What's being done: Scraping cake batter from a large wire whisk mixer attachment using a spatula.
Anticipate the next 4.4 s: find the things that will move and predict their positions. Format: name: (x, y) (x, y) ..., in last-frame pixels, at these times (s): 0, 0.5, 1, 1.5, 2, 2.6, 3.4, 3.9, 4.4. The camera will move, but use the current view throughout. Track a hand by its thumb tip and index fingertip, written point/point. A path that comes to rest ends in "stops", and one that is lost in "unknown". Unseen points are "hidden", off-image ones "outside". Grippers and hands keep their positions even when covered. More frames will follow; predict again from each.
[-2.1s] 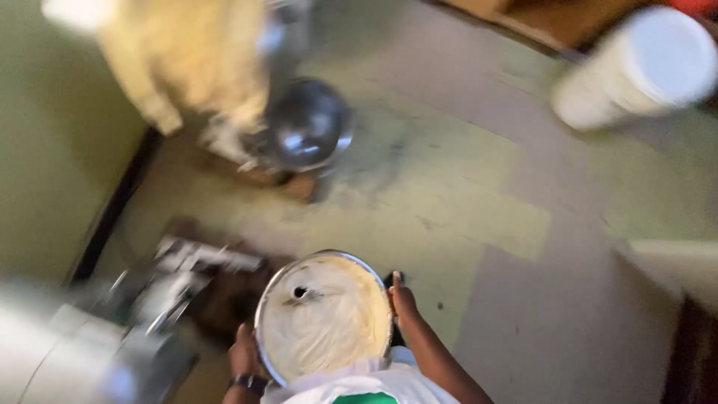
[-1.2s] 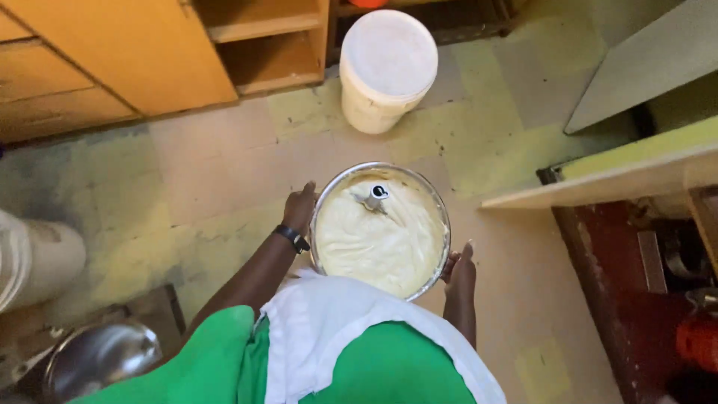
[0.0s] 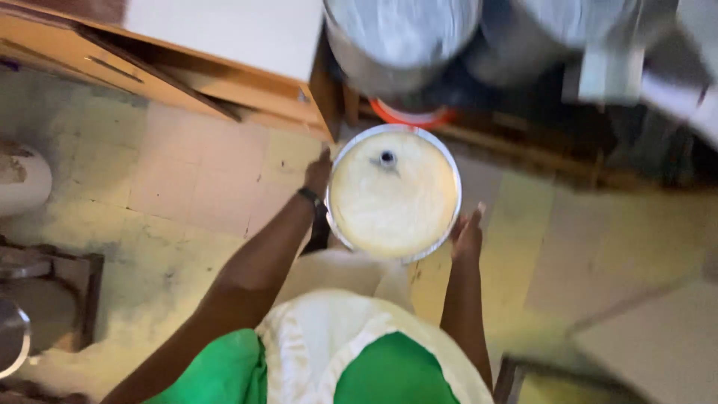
left hand: (329, 157)/(332, 158) (316, 166)/(315, 176) (172, 235)/(184, 220) (70, 231)/(80, 226) outside/(1, 169) outside outside outside outside
right hand: (475, 207)/(458, 218) (462, 170)/(467, 171) (305, 152)/(325, 135) (180, 116)/(203, 90) outside outside outside outside unknown

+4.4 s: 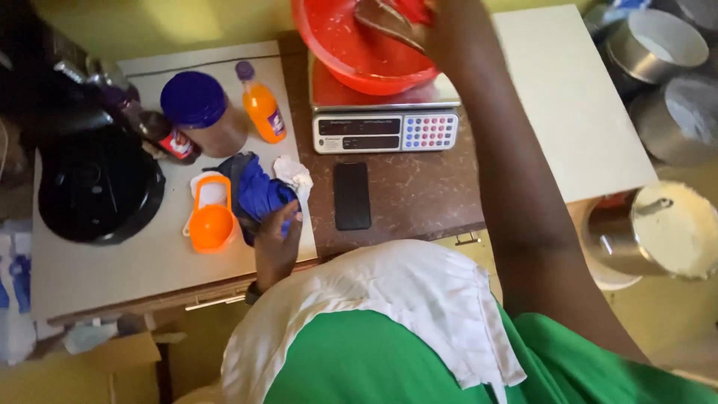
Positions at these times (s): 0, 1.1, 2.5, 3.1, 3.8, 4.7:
metal mixer beater attachment: (653, 208) hidden (656, 205) outside outside outside
left hand: (296, 217)/(297, 204) (553, 265)/(547, 252) (620, 207)/(616, 201) (682, 212)/(669, 206) (679, 282)/(684, 286) (712, 265)/(700, 265)

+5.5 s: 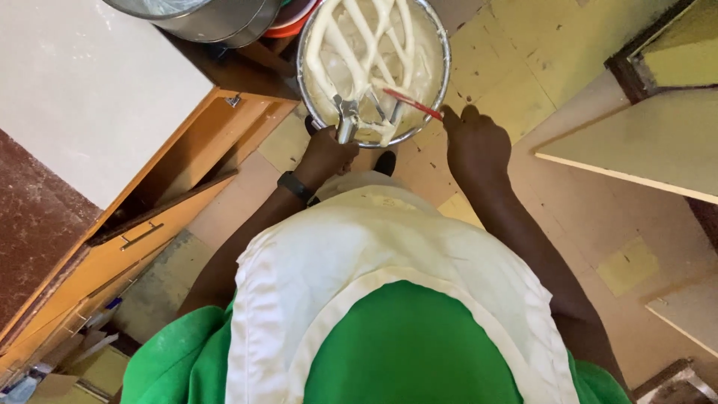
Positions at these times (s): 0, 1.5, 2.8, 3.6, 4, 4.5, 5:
metal mixer beater attachment: (361, 62) (351, 79) (365, 54) (372, 57) (368, 54) (366, 58) (370, 61)
red spatula: (413, 104) (431, 59) (432, 137) (400, 138) (410, 128) (454, 131) (381, 85)
left hand: (355, 147)/(351, 149) (343, 170)/(340, 169) (358, 125)/(355, 123) (359, 125)/(357, 122) (358, 120)/(355, 117) (358, 125)/(355, 125) (357, 138)/(353, 139)
right hand: (454, 132)/(446, 115) (453, 90)/(449, 93) (466, 163)/(459, 149) (430, 151)/(426, 142) (433, 141)/(433, 140) (480, 156)/(475, 156) (415, 110)/(418, 102)

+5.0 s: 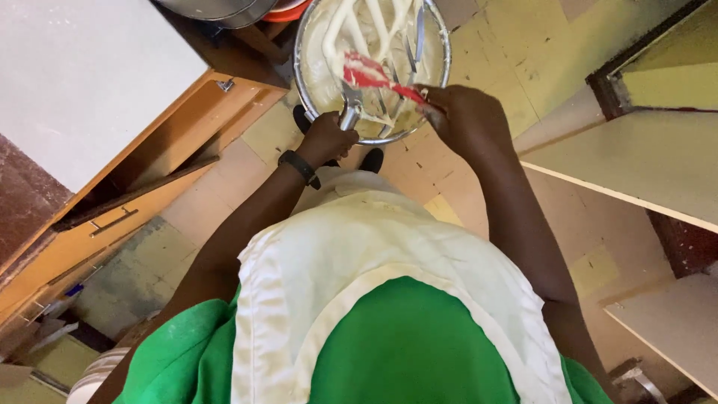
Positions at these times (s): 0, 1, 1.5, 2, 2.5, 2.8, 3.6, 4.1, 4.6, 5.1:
metal mixer beater attachment: (372, 56) (378, 86) (362, 70) (366, 57) (377, 71) (376, 66) (374, 74) (375, 75) (379, 77) (351, 83)
red spatula: (387, 83) (417, 24) (446, 100) (407, 107) (407, 65) (419, 84) (422, 48) (423, 48) (369, 82) (441, 80)
left hand: (354, 134)/(349, 134) (346, 164)/(342, 160) (341, 151)/(337, 149) (351, 145)/(348, 146) (356, 151)/(353, 152) (356, 150)/(353, 151) (357, 155)/(350, 158) (358, 161)/(352, 163) (358, 162)/(352, 160) (340, 161)/(335, 164)
right hand: (419, 112)/(422, 104) (451, 39)/(447, 51) (468, 120)/(465, 124) (438, 135)/(438, 119) (435, 100)/(437, 80) (442, 120)/(445, 99) (443, 90)/(448, 70) (429, 99)/(433, 95) (385, 125)/(388, 130) (465, 118)/(463, 96)

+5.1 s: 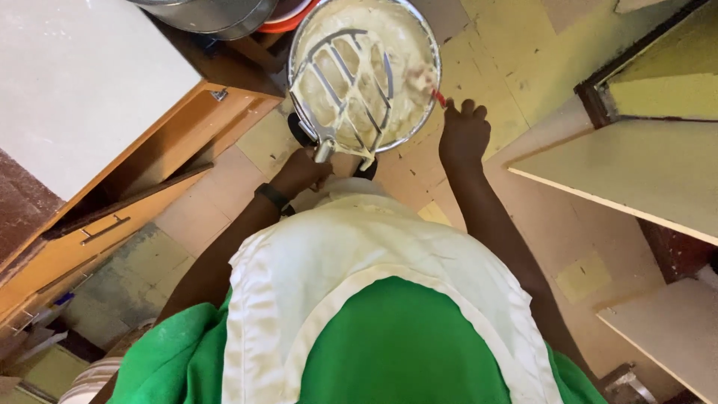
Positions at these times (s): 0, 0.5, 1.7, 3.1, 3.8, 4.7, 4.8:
metal mixer beater attachment: (343, 92) (357, 78) (354, 79) (362, 74) (368, 72) (363, 65) (363, 65)
red spatula: (431, 90) (415, 114) (428, 93) (417, 109) (399, 118) (409, 128) (404, 130)
left hand: (332, 169)/(327, 171) (341, 163)/(335, 163) (339, 163)/(335, 163) (346, 158)/(339, 159) (346, 157)/(342, 156) (345, 148)/(341, 148) (346, 148)/(342, 146)
right hand: (455, 127)/(453, 105) (443, 137)/(440, 137) (457, 130)/(453, 112) (456, 134)/(446, 122) (437, 140)/(426, 131) (444, 170)/(453, 155) (442, 171)/(449, 155)

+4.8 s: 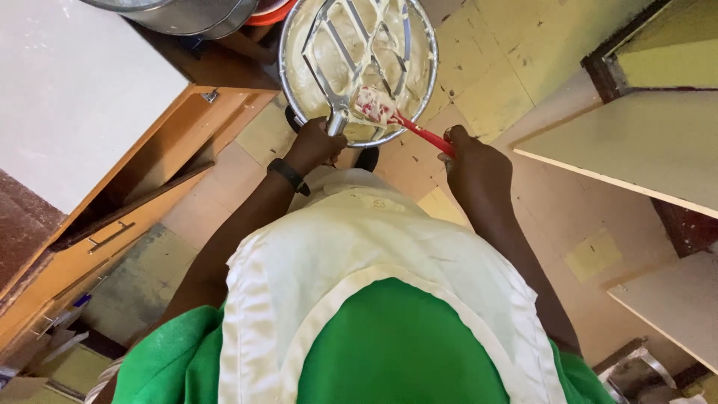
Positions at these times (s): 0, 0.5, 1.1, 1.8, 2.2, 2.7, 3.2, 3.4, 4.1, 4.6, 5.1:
metal mixer beater attachment: (356, 53) (351, 52) (351, 52) (344, 50) (349, 52) (355, 49) (357, 53) (363, 60) (362, 68) (359, 62) (346, 60)
red spatula: (402, 120) (397, 108) (414, 112) (414, 124) (425, 115) (415, 125) (446, 98) (456, 67) (465, 51) (448, 126) (423, 97)
left hand: (344, 141)/(340, 139) (343, 141)/(340, 140) (339, 139)/(338, 138) (337, 127)/(338, 127) (342, 126)/(342, 127) (344, 126)/(345, 126) (344, 138)/(342, 140) (347, 147)/(343, 148) (346, 156)/(344, 160) (334, 138)/(328, 136) (334, 141)/(326, 143)
right hand: (443, 160)/(450, 144) (429, 157)/(430, 137) (443, 156)/(447, 143) (442, 164)/(446, 160) (448, 150)/(442, 150) (431, 146)/(431, 141) (467, 147)/(464, 141) (457, 126)/(451, 118) (466, 107)/(462, 95) (455, 160)/(458, 153) (419, 141)/(413, 139)

